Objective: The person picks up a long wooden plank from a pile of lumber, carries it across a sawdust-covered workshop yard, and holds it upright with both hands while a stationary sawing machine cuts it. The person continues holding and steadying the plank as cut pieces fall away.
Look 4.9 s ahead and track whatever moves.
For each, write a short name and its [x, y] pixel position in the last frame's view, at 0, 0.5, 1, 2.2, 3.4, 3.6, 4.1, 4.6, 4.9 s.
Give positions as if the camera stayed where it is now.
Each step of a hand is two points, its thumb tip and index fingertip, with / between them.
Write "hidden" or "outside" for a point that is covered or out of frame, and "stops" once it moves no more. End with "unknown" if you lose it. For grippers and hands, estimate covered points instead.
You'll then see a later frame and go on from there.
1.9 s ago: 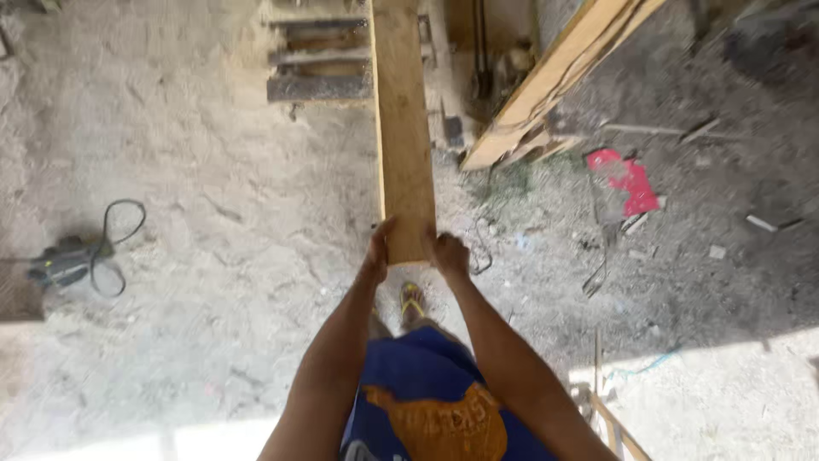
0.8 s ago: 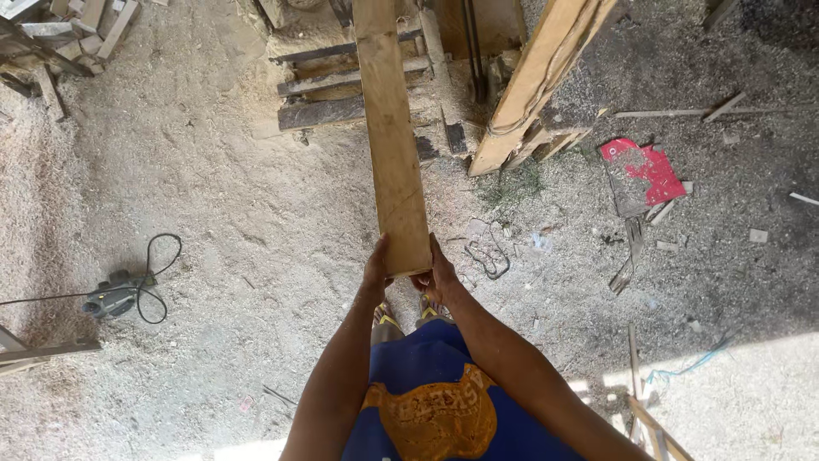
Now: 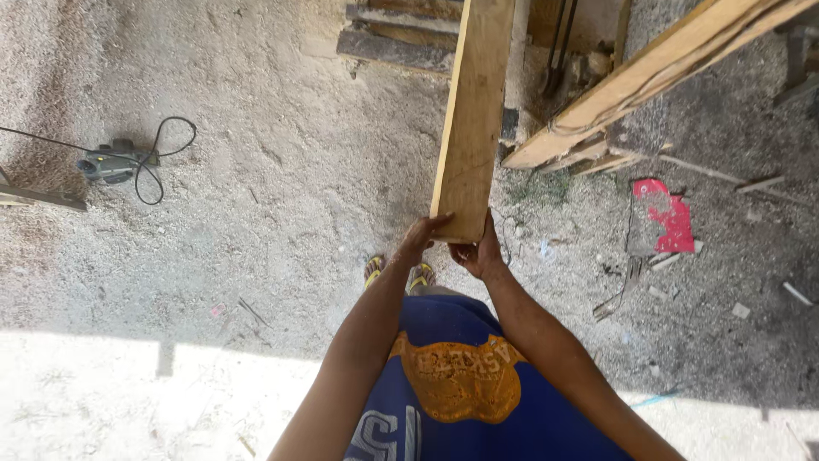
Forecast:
long wooden plank: [475, 119] [470, 126] [469, 99] [395, 87] [433, 15] [433, 27] [448, 21] [448, 27] [434, 34]
left hand: [451, 209]/[451, 221] [422, 195]/[439, 212] [441, 217]/[443, 226] [319, 202]/[327, 201] [273, 222]/[288, 234] [281, 226]/[296, 235] [409, 158]/[409, 147] [396, 144]/[389, 153] [363, 169]/[363, 174]
right hand: [491, 206]/[455, 221] [490, 203]/[452, 220] [479, 208]/[442, 218] [406, 159]/[413, 179] [366, 107]/[381, 98] [366, 104]/[380, 99] [388, 114]/[401, 119] outside [427, 18]/[432, 19]

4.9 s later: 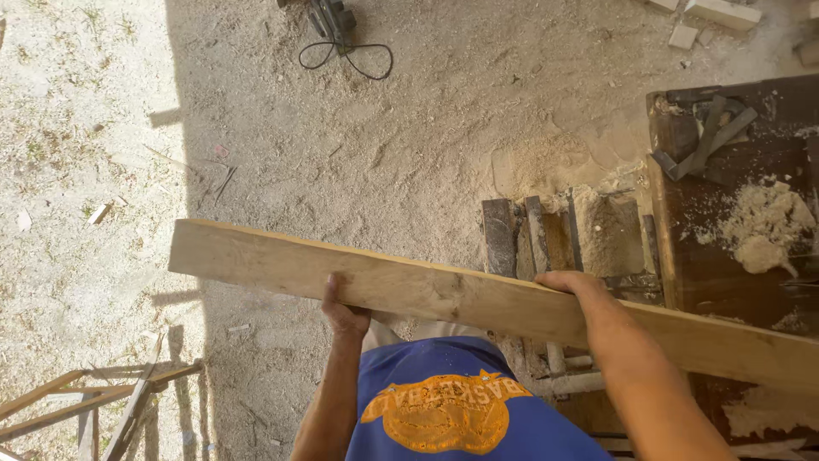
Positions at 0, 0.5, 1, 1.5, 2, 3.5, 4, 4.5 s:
long wooden plank: [505, 305] [407, 279] [369, 244] [372, 196] [249, 157] [105, 170] [82, 189] [101, 216]
left hand: [328, 281]/[341, 272] [321, 252]/[346, 232] [245, 204]/[276, 183] [219, 94]/[253, 103] [115, 41]/[156, 37] [32, 43]/[81, 54] [34, 90]/[79, 101] [74, 118]/[121, 141]
right hand: [534, 286]/[542, 287] [405, 244]/[414, 247] [511, 264]/[528, 275] [471, 222]/[483, 236] [376, 227]/[385, 238] [155, 261]/[183, 281] [110, 256]/[142, 273] [114, 297]/[143, 306]

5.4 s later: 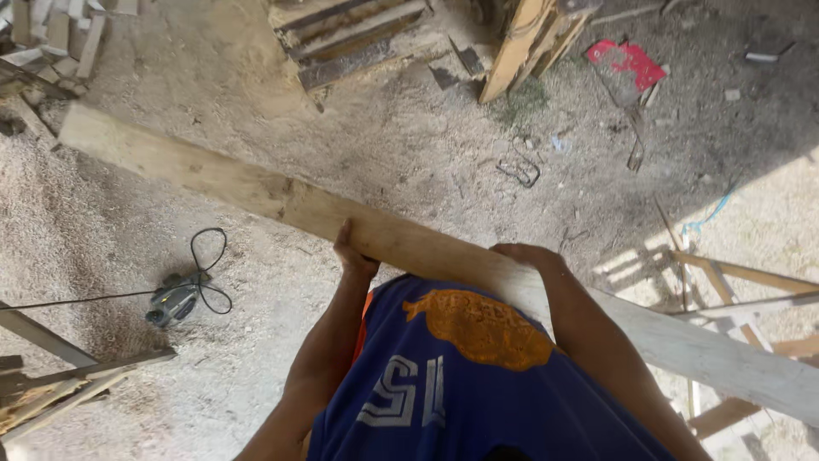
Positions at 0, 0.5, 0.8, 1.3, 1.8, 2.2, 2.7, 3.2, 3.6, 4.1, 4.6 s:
long wooden plank: [435, 256] [449, 164] [454, 119] [428, 47] [408, 13] outside outside [430, 34] [431, 17] [426, 56] [466, 107]
left hand: [343, 221]/[362, 209] [398, 96]/[412, 102] [433, 59]/[435, 82] [437, 50]/[437, 34] [439, 48]/[441, 77] outside [395, 11]/[418, 29] [413, 72]/[430, 97] [464, 82]/[468, 101] [440, 114]/[448, 129] [511, 212]/[515, 224]
right hand: [492, 253]/[489, 254] [518, 201]/[515, 206] [522, 182]/[518, 188] [491, 153]/[486, 163] [464, 86]/[465, 109] outside outside [468, 55]/[460, 79] [482, 64]/[467, 89] [464, 94]/[442, 125] [537, 190]/[506, 218]

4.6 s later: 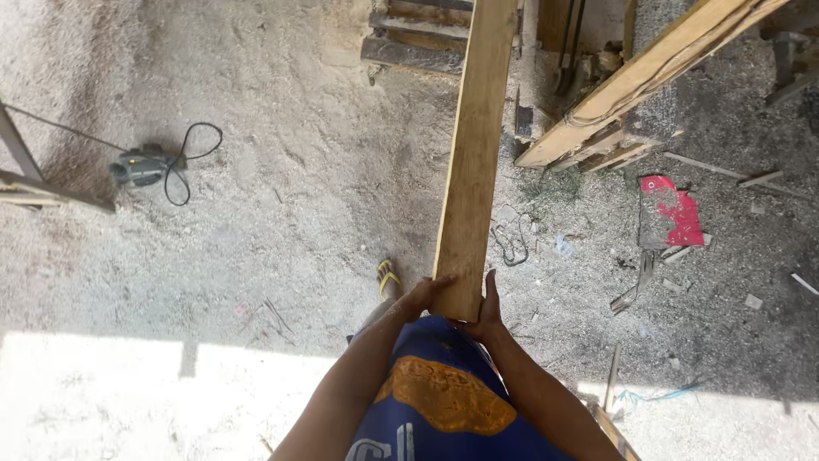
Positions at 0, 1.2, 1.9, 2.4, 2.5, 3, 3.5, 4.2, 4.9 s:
long wooden plank: [476, 156] [428, 308] [433, 306] [432, 324] [434, 333] [439, 295] [436, 313] [440, 308] [431, 306]
left hand: [454, 275]/[456, 288] [406, 415]/[399, 413] [415, 400]/[424, 388] [414, 415]/[408, 390] [414, 421]/[420, 397] [425, 376]/[428, 365] [421, 398]/[430, 389] [432, 385]/[422, 372] [415, 384]/[425, 375]
right hand: [491, 270]/[452, 276] [431, 403]/[391, 411] unknown

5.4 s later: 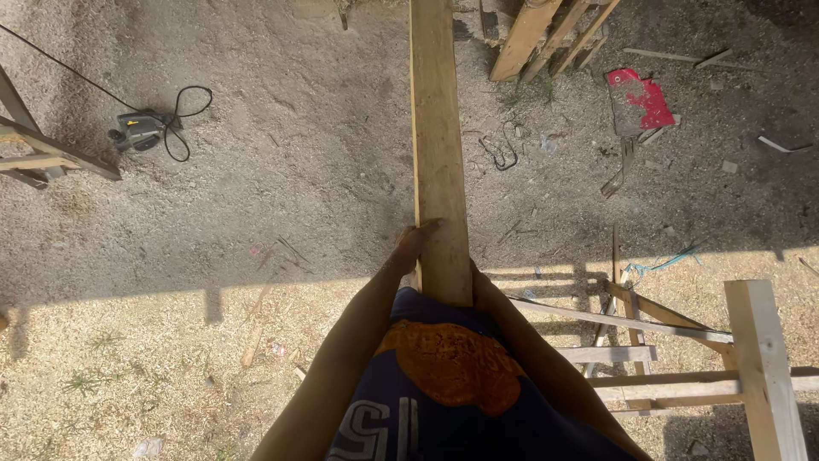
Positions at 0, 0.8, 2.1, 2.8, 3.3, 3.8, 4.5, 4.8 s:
long wooden plank: [438, 151] [436, 139] [435, 120] [433, 109] [433, 99] [435, 96] [433, 82] [433, 75]
left hand: [438, 221]/[440, 228] [435, 207]/[429, 216] [433, 185]/[426, 197] [431, 171]/[424, 185] [432, 163]/[433, 176] [434, 158]/[431, 172] [432, 145]/[430, 160] [432, 138]/[425, 153]

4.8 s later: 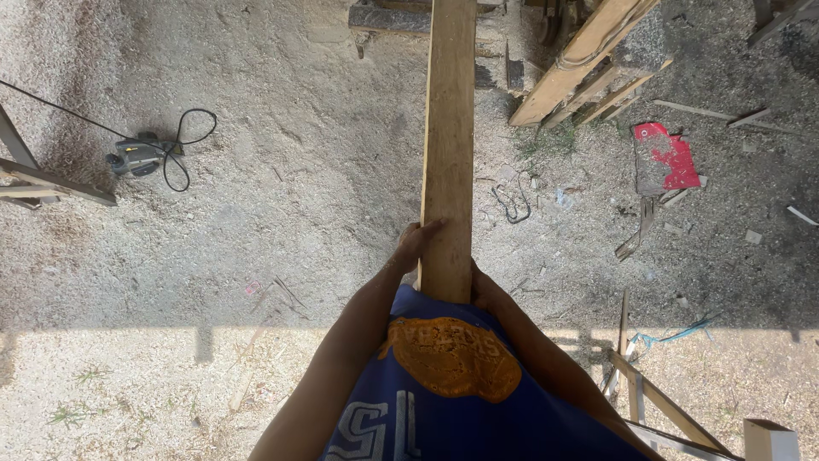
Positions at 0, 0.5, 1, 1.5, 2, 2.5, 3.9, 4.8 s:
long wooden plank: [449, 150] [451, 136] [450, 128] [448, 120] [448, 113] [449, 98] [452, 45] [455, 16]
left hand: [442, 220]/[434, 226] [444, 204]/[437, 212] [440, 205]/[447, 219] [436, 207]/[439, 210] [437, 193]/[435, 203] [439, 172]/[437, 184] [445, 115]/[444, 135] [449, 86]/[450, 109]
right hand: [463, 250]/[436, 257] [465, 233]/[437, 243] [465, 237]/[440, 256] [461, 234]/[431, 247] [465, 221]/[439, 233] [465, 202]/[439, 215] [468, 145]/[438, 160] [469, 119]/[441, 142]

